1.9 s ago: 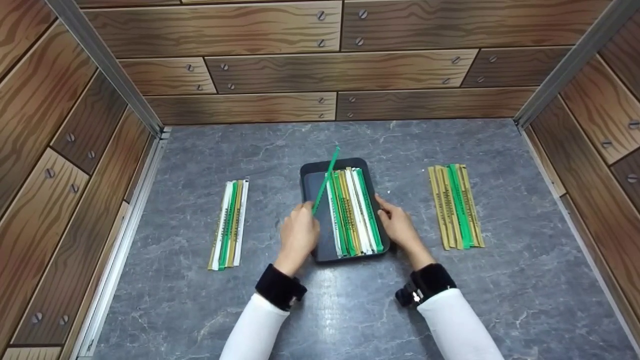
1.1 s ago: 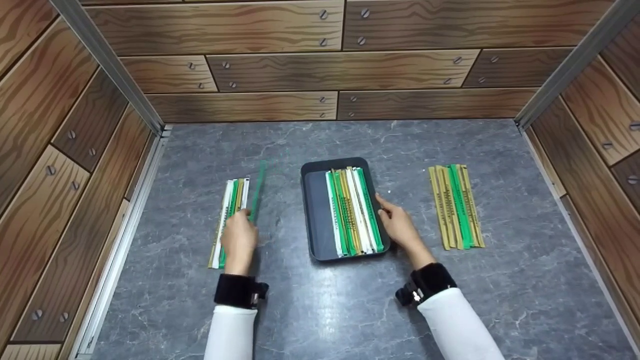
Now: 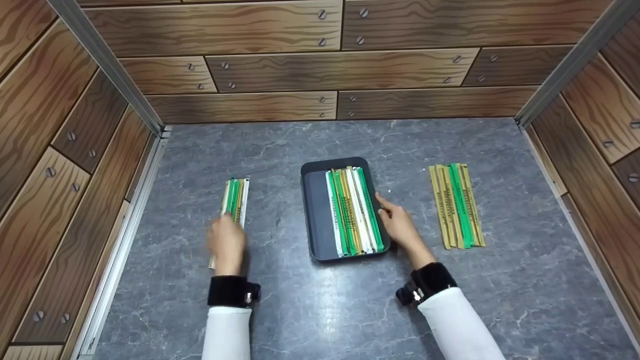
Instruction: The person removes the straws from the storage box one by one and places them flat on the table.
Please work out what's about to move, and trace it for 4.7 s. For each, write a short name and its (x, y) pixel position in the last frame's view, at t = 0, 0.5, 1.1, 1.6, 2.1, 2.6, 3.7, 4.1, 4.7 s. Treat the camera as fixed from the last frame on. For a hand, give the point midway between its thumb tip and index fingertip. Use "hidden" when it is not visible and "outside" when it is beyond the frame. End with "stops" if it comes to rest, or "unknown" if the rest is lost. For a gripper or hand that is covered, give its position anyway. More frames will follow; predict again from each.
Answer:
green wrapped straw: (337, 213) (337, 213) (337, 213) (332, 211) (325, 212) (325, 213) (245, 216) (246, 212) (244, 219)
left hand: (246, 227) (322, 217) (357, 228) (346, 231) (340, 230) (339, 225) (259, 225) stops

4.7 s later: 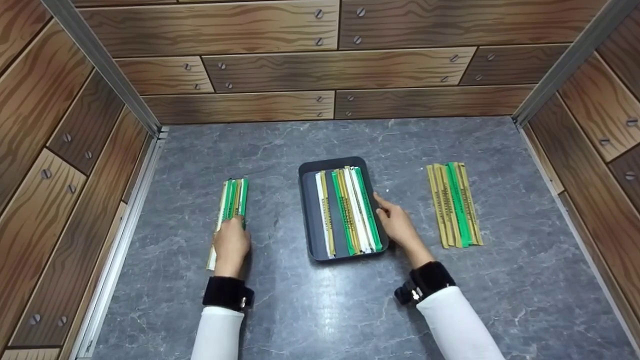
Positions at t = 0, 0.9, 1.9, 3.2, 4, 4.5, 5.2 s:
white wrapped straw: (323, 215) (323, 215) (317, 212) (296, 199) (245, 210) (236, 217) (235, 218)
left hand: (257, 229) (342, 228) (339, 230) (303, 217) (255, 225) (245, 227) (327, 221)

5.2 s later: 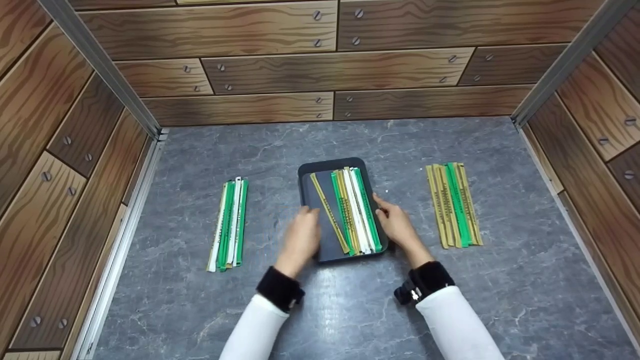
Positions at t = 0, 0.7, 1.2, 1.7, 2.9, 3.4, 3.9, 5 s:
gold wrapped straw: (330, 213) (327, 212) (325, 213) (326, 211) (240, 216) (240, 220) stops
left hand: (327, 222) (346, 234) (343, 229) (340, 224) (252, 231) (249, 236) (282, 220) (362, 235)

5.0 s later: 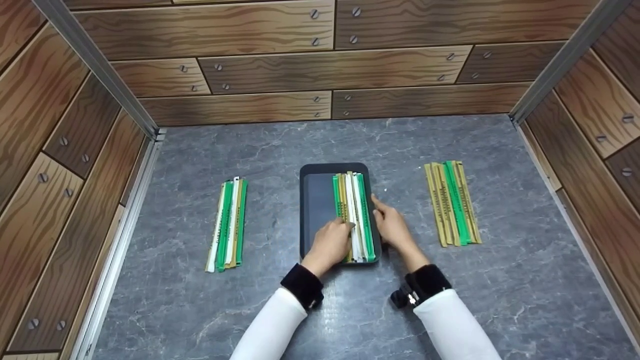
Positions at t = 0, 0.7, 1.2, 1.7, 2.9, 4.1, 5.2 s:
green wrapped straw: (338, 216) (317, 218) (319, 218) (320, 203) (211, 222) stops
left hand: (360, 234) (342, 236) (333, 228) (325, 224) (222, 233) (353, 232) (338, 232)

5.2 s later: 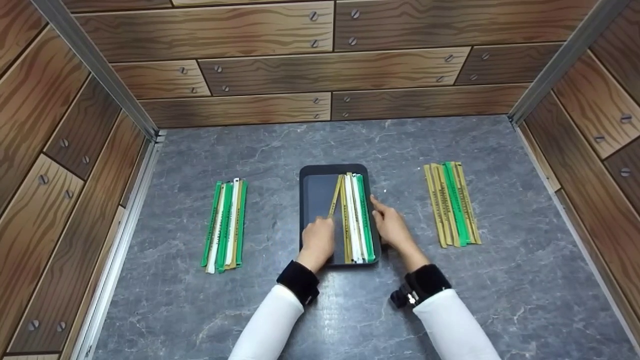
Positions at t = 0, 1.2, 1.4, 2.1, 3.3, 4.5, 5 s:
gold wrapped straw: (331, 215) (255, 194) (244, 195) (214, 215) (218, 219) stops
gold wrapped straw: (346, 219) (346, 219) (346, 219) (346, 219) (346, 219) (337, 216) (333, 208)
left hand: (338, 233) (262, 215) (251, 215) (225, 229) (329, 220) (347, 240) (337, 228)

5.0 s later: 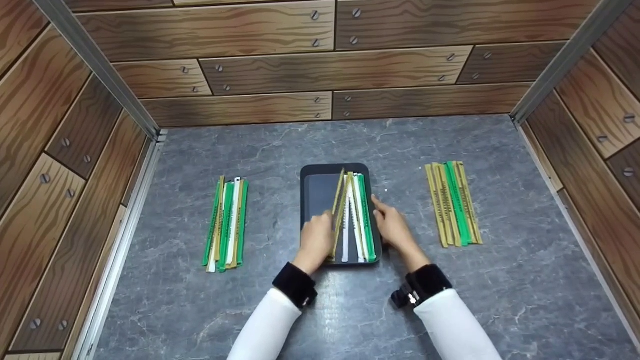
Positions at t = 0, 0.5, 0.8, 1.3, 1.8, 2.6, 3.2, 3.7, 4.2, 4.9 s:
gold wrapped straw: (334, 208) (282, 202) (247, 213) (219, 218) (214, 220) stops
left hand: (338, 228) (290, 219) (255, 224) (230, 229) (234, 227) (310, 205) stops
right hand: (381, 206) (380, 206) (381, 206) (381, 206) (381, 206) (381, 206) (381, 204) (375, 204) (367, 222) (365, 224)

